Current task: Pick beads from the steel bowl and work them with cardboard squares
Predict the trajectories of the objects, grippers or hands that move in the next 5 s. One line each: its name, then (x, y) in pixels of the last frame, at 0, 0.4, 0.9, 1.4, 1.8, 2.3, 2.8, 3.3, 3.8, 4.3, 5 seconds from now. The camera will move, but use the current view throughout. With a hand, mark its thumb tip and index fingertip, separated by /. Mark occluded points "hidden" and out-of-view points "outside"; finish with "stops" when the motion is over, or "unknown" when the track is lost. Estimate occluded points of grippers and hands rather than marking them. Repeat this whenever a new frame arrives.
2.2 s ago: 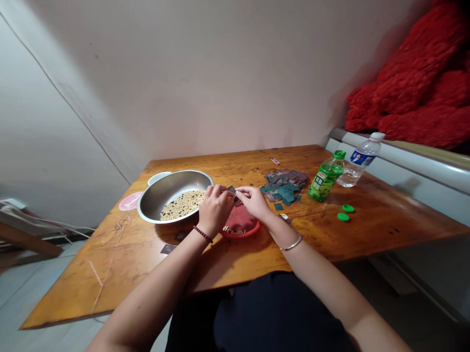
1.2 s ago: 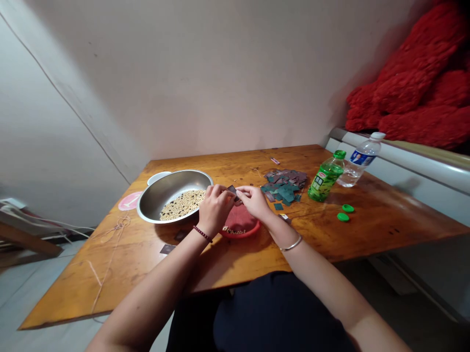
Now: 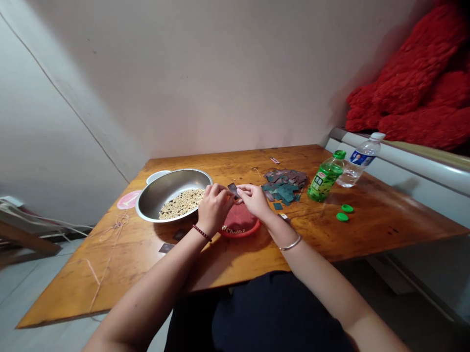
small dark cardboard square: (233, 189) (233, 189) (233, 189) (233, 196) stops
right hand: (236, 190)/(234, 189) (235, 189)/(234, 189) (235, 190)/(234, 189) (233, 193)/(230, 192) stops

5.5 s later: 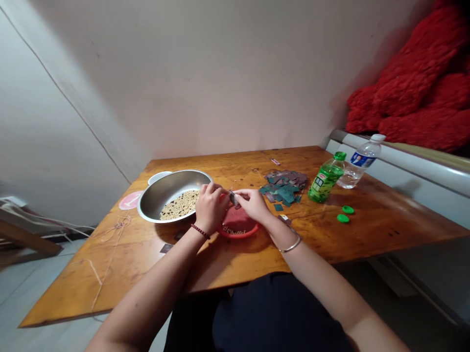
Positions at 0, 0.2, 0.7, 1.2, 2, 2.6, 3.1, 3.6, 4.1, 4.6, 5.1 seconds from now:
small dark cardboard square: (233, 198) (233, 199) (233, 195) (233, 195) (233, 193) (239, 190) (237, 194) (233, 197) stops
left hand: (231, 195)/(229, 197) (232, 196)/(230, 198) (233, 196)/(230, 198) (233, 197)/(231, 199) (233, 199)/(233, 199) (230, 214)/(227, 218) (225, 215)/(222, 220) (219, 218)/(218, 222) (218, 219)/(217, 221) (230, 201)/(226, 202) (233, 199)/(227, 191)
right hand: (235, 197)/(230, 194) (236, 196)/(230, 194) (236, 195)/(232, 193) (236, 194)/(232, 192) (237, 193)/(232, 191) (242, 189)/(238, 189) (241, 192)/(236, 191) (238, 195)/(232, 194) stops

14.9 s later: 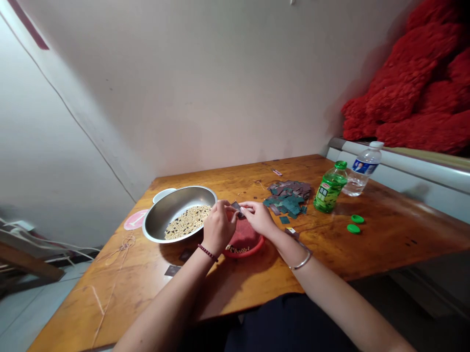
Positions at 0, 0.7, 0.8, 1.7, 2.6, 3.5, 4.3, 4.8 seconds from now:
left hand: (236, 213)/(231, 206) (234, 214)/(229, 206) (235, 214)/(230, 206) (228, 209)/(222, 200) (231, 223)/(235, 211) (232, 216)/(231, 205) (239, 214)/(236, 200) (238, 213)/(232, 201)

